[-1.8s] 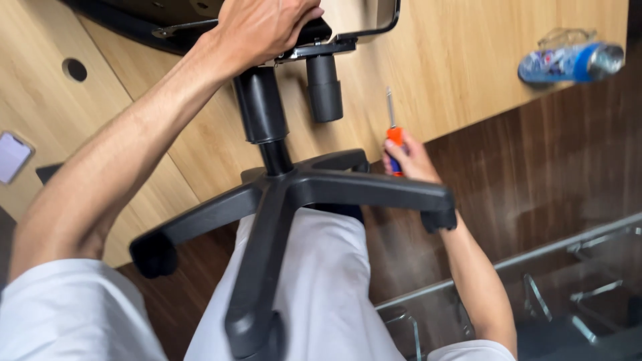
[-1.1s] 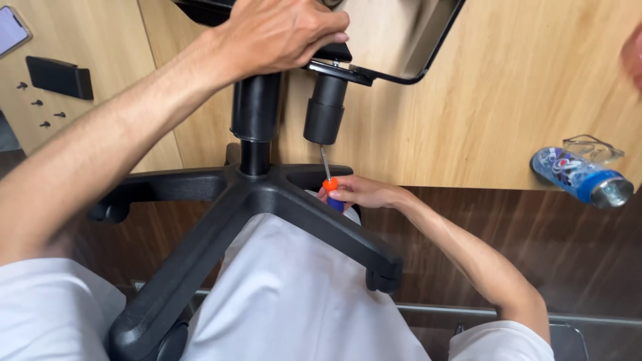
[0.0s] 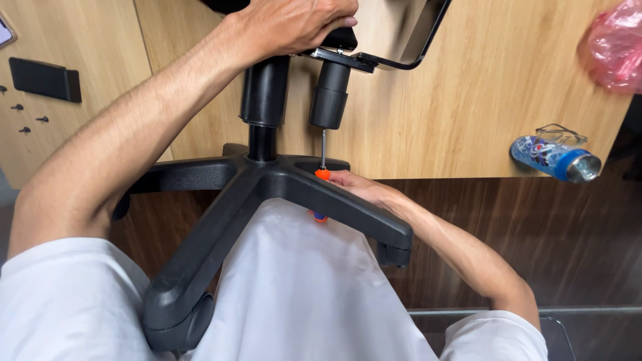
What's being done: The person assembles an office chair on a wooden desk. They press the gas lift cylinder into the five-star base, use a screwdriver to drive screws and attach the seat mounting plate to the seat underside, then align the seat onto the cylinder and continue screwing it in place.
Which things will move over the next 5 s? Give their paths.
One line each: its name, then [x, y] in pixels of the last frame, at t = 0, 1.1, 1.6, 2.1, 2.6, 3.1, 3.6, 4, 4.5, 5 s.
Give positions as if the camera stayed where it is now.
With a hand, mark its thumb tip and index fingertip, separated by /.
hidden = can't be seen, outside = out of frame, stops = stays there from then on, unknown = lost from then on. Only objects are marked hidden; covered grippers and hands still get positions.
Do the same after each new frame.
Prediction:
orange and blue screwdriver: [323, 174] [395, 139] [440, 54] [464, 49] [470, 52] [471, 46] [474, 46] [471, 50] [404, 175] [345, 205]
black five-star chair base with gas lift and mounting plate: [262, 143] [260, 143] [257, 144] [282, 160] [302, 161] [307, 158] [305, 159] [305, 159] [302, 161] [303, 164]
left hand: [354, 22]/[333, 20] [353, 22]/[328, 21] [349, 37]/[324, 35] [343, 49]/[334, 55] [367, 100]/[349, 65] [376, 106]/[347, 80] [376, 107]/[353, 85] stops
right hand: [318, 193]/[308, 193] [386, 146]/[387, 149] [435, 46]/[420, 49] [448, 34]/[446, 57] [452, 35]/[458, 61] [449, 33]/[459, 57] [450, 34]/[460, 59] [452, 36]/[461, 61] [397, 179]/[402, 183] [338, 209]/[347, 220]

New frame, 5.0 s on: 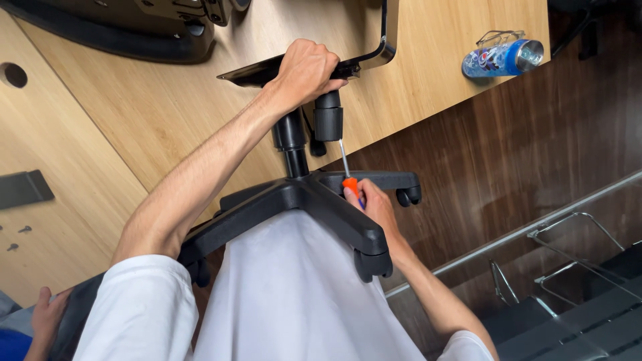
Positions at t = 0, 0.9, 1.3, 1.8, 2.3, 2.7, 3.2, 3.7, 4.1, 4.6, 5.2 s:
right hand: [345, 191]/[357, 197] [350, 179]/[340, 190] [332, 188]/[344, 185] [343, 182]/[334, 185] [339, 185]/[345, 180] [353, 178]/[339, 183] [341, 185]/[352, 179] [348, 182]/[338, 185] [346, 183]/[340, 185] [343, 185]/[337, 187] [344, 181]/[333, 189]

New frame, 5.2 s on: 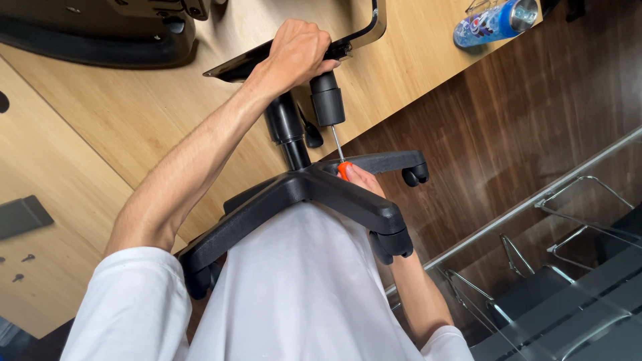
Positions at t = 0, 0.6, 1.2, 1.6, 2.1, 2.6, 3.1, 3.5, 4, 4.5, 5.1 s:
orange and blue screwdriver: [345, 169] [377, 96] [365, 72] [356, 67] stops
right hand: [346, 168]/[337, 177] [372, 100]/[386, 98] [359, 78]/[368, 77] [332, 109]/[327, 106] [328, 108]/[333, 101] [318, 111]/[337, 98] [320, 112]/[337, 98] [333, 105]/[330, 100] [337, 107]/[322, 104] [333, 105]/[324, 102] [333, 104]/[330, 100]

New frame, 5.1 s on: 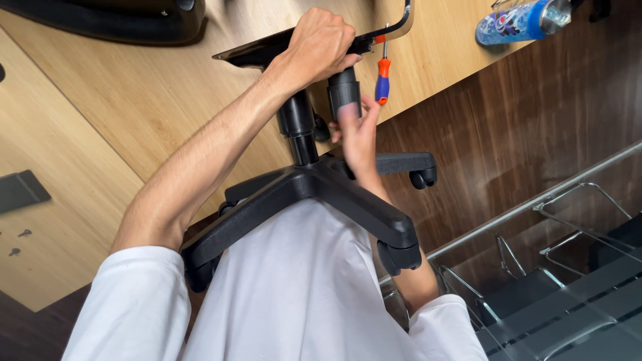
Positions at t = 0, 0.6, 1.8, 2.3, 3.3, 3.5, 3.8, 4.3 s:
orange and blue screwdriver: [384, 68] [384, 68] [384, 68] [384, 68] [387, 103] [378, 153] [369, 168] [365, 172]
left hand: [356, 61]/[333, 47] [357, 62]/[330, 49] [362, 58]/[330, 47] [358, 59]/[328, 48] [349, 59]/[318, 48] [350, 57]/[322, 46] [355, 56]/[330, 41] [352, 57]/[328, 41]
right hand: [355, 104]/[350, 97] [341, 104]/[356, 92] [366, 95]/[339, 98] [345, 103]/[344, 101] [381, 114]/[381, 111] [370, 163]/[384, 157] [362, 177]/[373, 174] [357, 177]/[357, 178]

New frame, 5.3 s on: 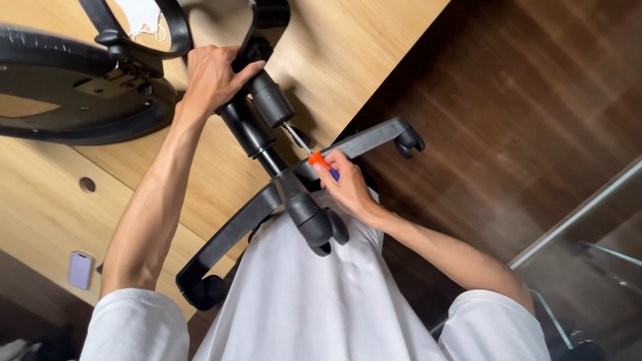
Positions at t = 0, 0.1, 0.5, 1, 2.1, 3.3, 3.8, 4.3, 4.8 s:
left hand: [262, 61]/[239, 65] [260, 61]/[235, 66] [261, 61]/[238, 65] [262, 63]/[240, 66] [262, 63]/[243, 64] [265, 63]/[245, 68] [270, 62]/[252, 66] [271, 61]/[252, 65] [266, 64]/[243, 71]
right hand: [316, 166]/[324, 166] [319, 161]/[318, 173] [316, 163]/[321, 167] [318, 166]/[320, 172] [313, 168]/[321, 169] [320, 164]/[313, 177] [322, 166]/[324, 167] stops

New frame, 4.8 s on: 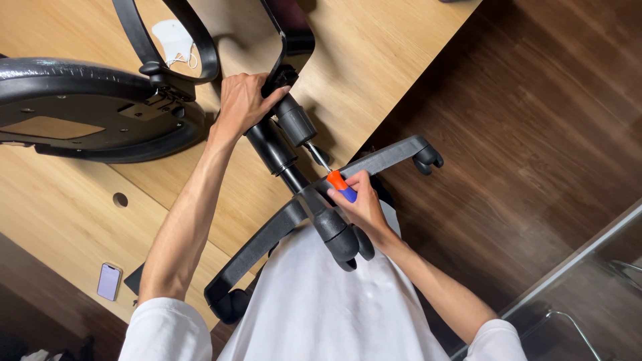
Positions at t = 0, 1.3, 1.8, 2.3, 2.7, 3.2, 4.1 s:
left hand: [286, 88]/[265, 94] [290, 86]/[273, 89] [294, 87]/[278, 87] [295, 86]/[279, 86] [295, 85]/[279, 86] [297, 86]/[281, 86] [298, 84]/[283, 82]
right hand: [333, 187]/[345, 183] [340, 182]/[343, 181] [340, 183]/[347, 186] [340, 185]/[350, 183] [347, 177]/[339, 188] stops

